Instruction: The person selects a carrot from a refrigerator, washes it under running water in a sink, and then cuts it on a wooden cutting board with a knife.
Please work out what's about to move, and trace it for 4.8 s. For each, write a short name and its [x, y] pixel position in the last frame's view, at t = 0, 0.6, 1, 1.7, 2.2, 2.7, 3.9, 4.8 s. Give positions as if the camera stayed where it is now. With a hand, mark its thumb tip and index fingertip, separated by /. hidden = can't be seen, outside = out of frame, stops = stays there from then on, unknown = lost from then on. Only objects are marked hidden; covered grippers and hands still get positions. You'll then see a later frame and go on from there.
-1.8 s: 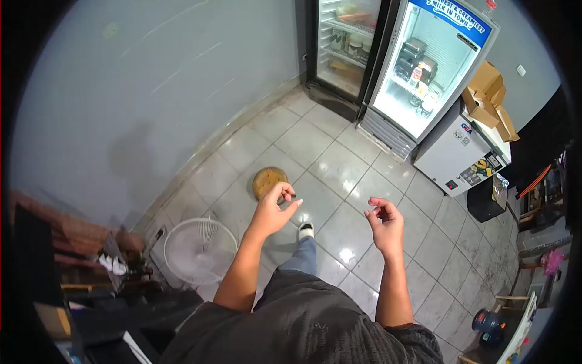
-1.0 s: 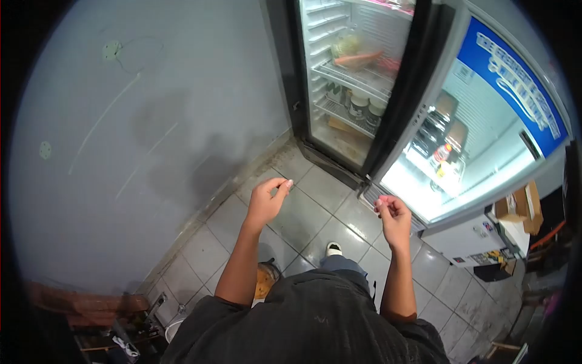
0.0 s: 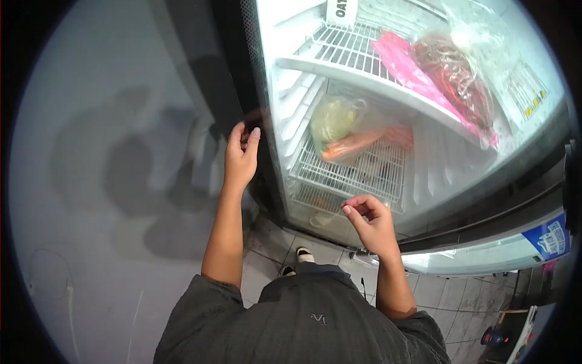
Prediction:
black-framed glass refrigerator door: [382, 123] [381, 134] [364, 175] [397, 257] [433, 325] [424, 340] [480, 236] [480, 236]
clear plastic vegetable bag: [346, 130] [346, 130] [346, 130] [346, 130] [346, 130] [346, 130] [349, 137] [353, 148]
left hand: [258, 131]/[247, 124] [259, 130]/[252, 132] [225, 212]/[227, 207] [215, 304]/[227, 298] [250, 312]/[259, 304] [270, 284]/[274, 279] [344, 133]/[351, 109] [346, 153]/[352, 141]
right hand: [346, 209]/[349, 206] [320, 213]/[324, 212] [276, 284]/[282, 281] outside outside outside [365, 135]/[368, 134] [378, 124]/[384, 121]

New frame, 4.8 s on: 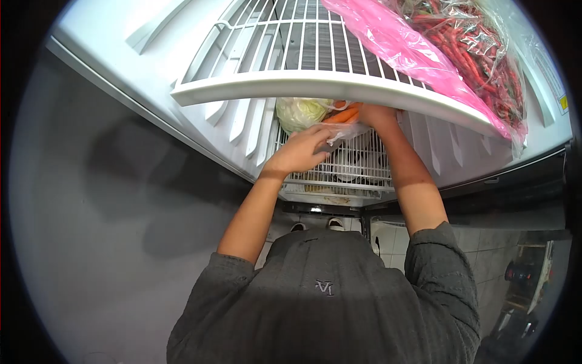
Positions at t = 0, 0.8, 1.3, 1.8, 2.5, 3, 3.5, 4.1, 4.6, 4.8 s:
clear plastic vegetable bag: [335, 130] [336, 133] [335, 134] [331, 135] [332, 136] [332, 135] [337, 144] [341, 148] [329, 141] [323, 138]
pale green cabbage: [301, 111] [301, 111] [301, 111] [301, 111] [301, 111] [301, 111] [301, 111] [301, 111] [313, 112] [308, 109]
left hand: [327, 153]/[330, 135] [315, 154]/[321, 141] [315, 151]/[324, 135] [313, 159]/[319, 141] [308, 147]/[317, 142] [309, 150]/[318, 146] [316, 160]/[331, 153] [326, 161]/[336, 154] [324, 122]/[300, 96] [320, 111]/[306, 95]
right hand: [359, 98]/[366, 91] [384, 91]/[388, 87] [395, 94]/[398, 86] [379, 103]/[380, 96] [401, 100]/[402, 97] [368, 99]/[371, 94] [332, 126]/[335, 122] [350, 151]/[352, 134] [339, 129]/[348, 123] [338, 130]/[348, 123]

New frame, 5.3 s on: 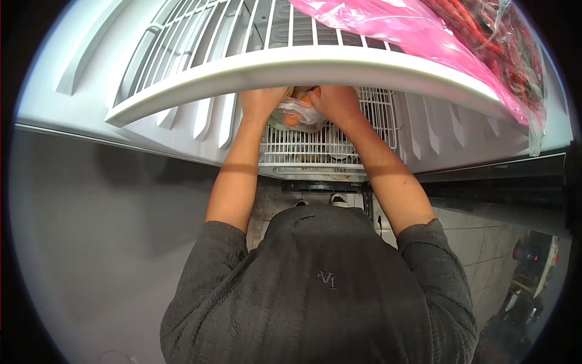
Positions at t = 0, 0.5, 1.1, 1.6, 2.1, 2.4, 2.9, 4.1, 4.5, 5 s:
clear plastic vegetable bag: [300, 114] [298, 109] [298, 110] [308, 113] [316, 67] [318, 65] [305, 65] hidden hidden hidden
pale green cabbage: [275, 69] [273, 51] [273, 52] [277, 54] [272, 56] [275, 55] [273, 61] [271, 56] [272, 61] [273, 62]
left hand: [294, 74]/[281, 63] [276, 75]/[267, 65] [287, 77]/[273, 60] [279, 69]/[259, 50] [274, 70]/[257, 49] [274, 73]/[257, 52] [272, 73]/[257, 54] [274, 69]/[262, 54] [275, 77]/[257, 57] [279, 85]/[256, 61]
right hand: [312, 95]/[317, 82] [312, 76]/[312, 66] [309, 79]/[306, 72] [323, 87]/[327, 80] [349, 73]/[359, 59] [348, 68]/[353, 63] [318, 70]/[320, 70] unknown

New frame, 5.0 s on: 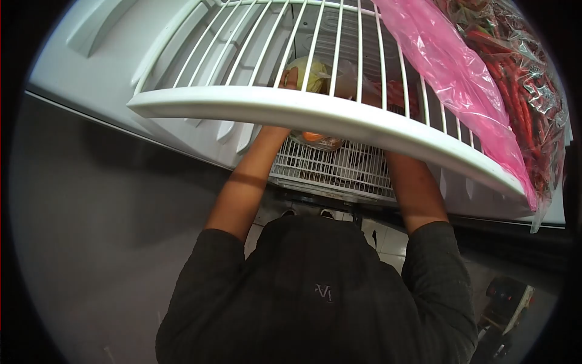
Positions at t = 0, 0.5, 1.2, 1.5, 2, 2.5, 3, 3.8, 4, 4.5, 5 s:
long curved carrot: [314, 136] [314, 136] [314, 136] [314, 136] [314, 136] [314, 136] [314, 136] [314, 136] [314, 136] [358, 147] [368, 139]
short thick carrot: hidden hidden [332, 126] [332, 126] [332, 126] [344, 119] [349, 114] [313, 107] [313, 106] stops
slender tapered carrot: hidden hidden hidden hidden [369, 113] [380, 115] [381, 114] [369, 112] [376, 138] stops
pale green cabbage: [309, 75] [306, 67] [302, 103] stops
left hand: [309, 99]/[292, 68] [307, 96]/[296, 72] [310, 112]/[298, 89] [306, 116]/[296, 85] [316, 114]/[312, 103] [313, 124]/[312, 124] [344, 122]/[340, 107] [301, 93]/[295, 84] [301, 93]/[294, 84] [307, 93]/[297, 90] [308, 94]/[303, 77]

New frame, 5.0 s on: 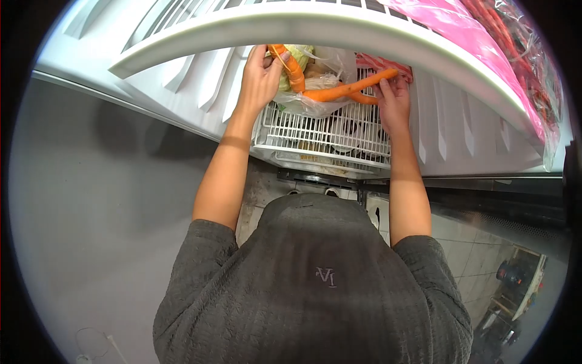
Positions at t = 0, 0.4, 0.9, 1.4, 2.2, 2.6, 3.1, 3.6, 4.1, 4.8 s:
long curved carrot: [350, 88] [381, 89] [383, 93] [376, 96] [329, 86] [325, 90] [299, 101] [253, 183] [218, 262] [269, 339]
short thick carrot: [291, 67] [297, 70] [316, 60] [330, 81] stops
slender tapered carrot: [363, 98] [363, 98] [363, 98] [363, 98] [363, 98] [363, 98] [361, 87] [361, 99] stops
left hand: [287, 55]/[281, 41] [298, 55]/[290, 42] [318, 69]/[311, 58] [328, 107]/[324, 96] [301, 104]/[296, 94] [296, 104]/[295, 98] [272, 129]/[275, 125] [234, 191]/[245, 187] [225, 252]/[238, 246] [274, 312]/[279, 293]
right hand: [383, 80]/[385, 70] [419, 89]/[422, 80] [416, 87]/[420, 77] [414, 89]/[416, 80] [390, 76]/[379, 73] [392, 90]/[391, 93] [381, 83]/[379, 84] [359, 151]/[360, 148] [353, 282]/[357, 275] outside

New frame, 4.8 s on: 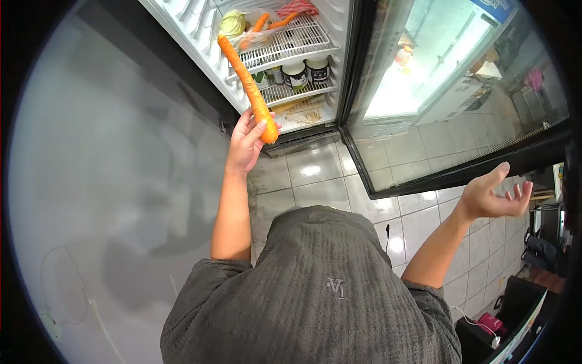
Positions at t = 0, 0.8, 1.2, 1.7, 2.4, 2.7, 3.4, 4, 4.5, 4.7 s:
black-framed glass refrigerator door: [446, 100] [431, 93] [388, 70] [298, 37] [270, 30] stops
long curved carrot: [251, 89] [222, 106] [170, 137] [160, 146] [164, 111] [167, 105] [189, 117] [279, 68] [467, 90] [496, 110]
left hand: [263, 122]/[263, 106] [230, 141]/[237, 123] [176, 168]/[187, 152] [160, 172]/[173, 155] [171, 130]/[178, 120] [175, 123]/[180, 114] [191, 151]/[191, 140] [248, 104]/[247, 92] [435, 89]/[433, 80] [472, 97]/[470, 95]
right hand: [509, 168]/[529, 182] [473, 194]/[470, 191] [285, 138]/[302, 141] [166, 83]/[172, 86] [190, 47]/[194, 40] [190, 54]/[191, 45] [194, 90]/[196, 83] [321, 50]/[319, 44] [498, 107]/[495, 100] [519, 131]/[517, 126]

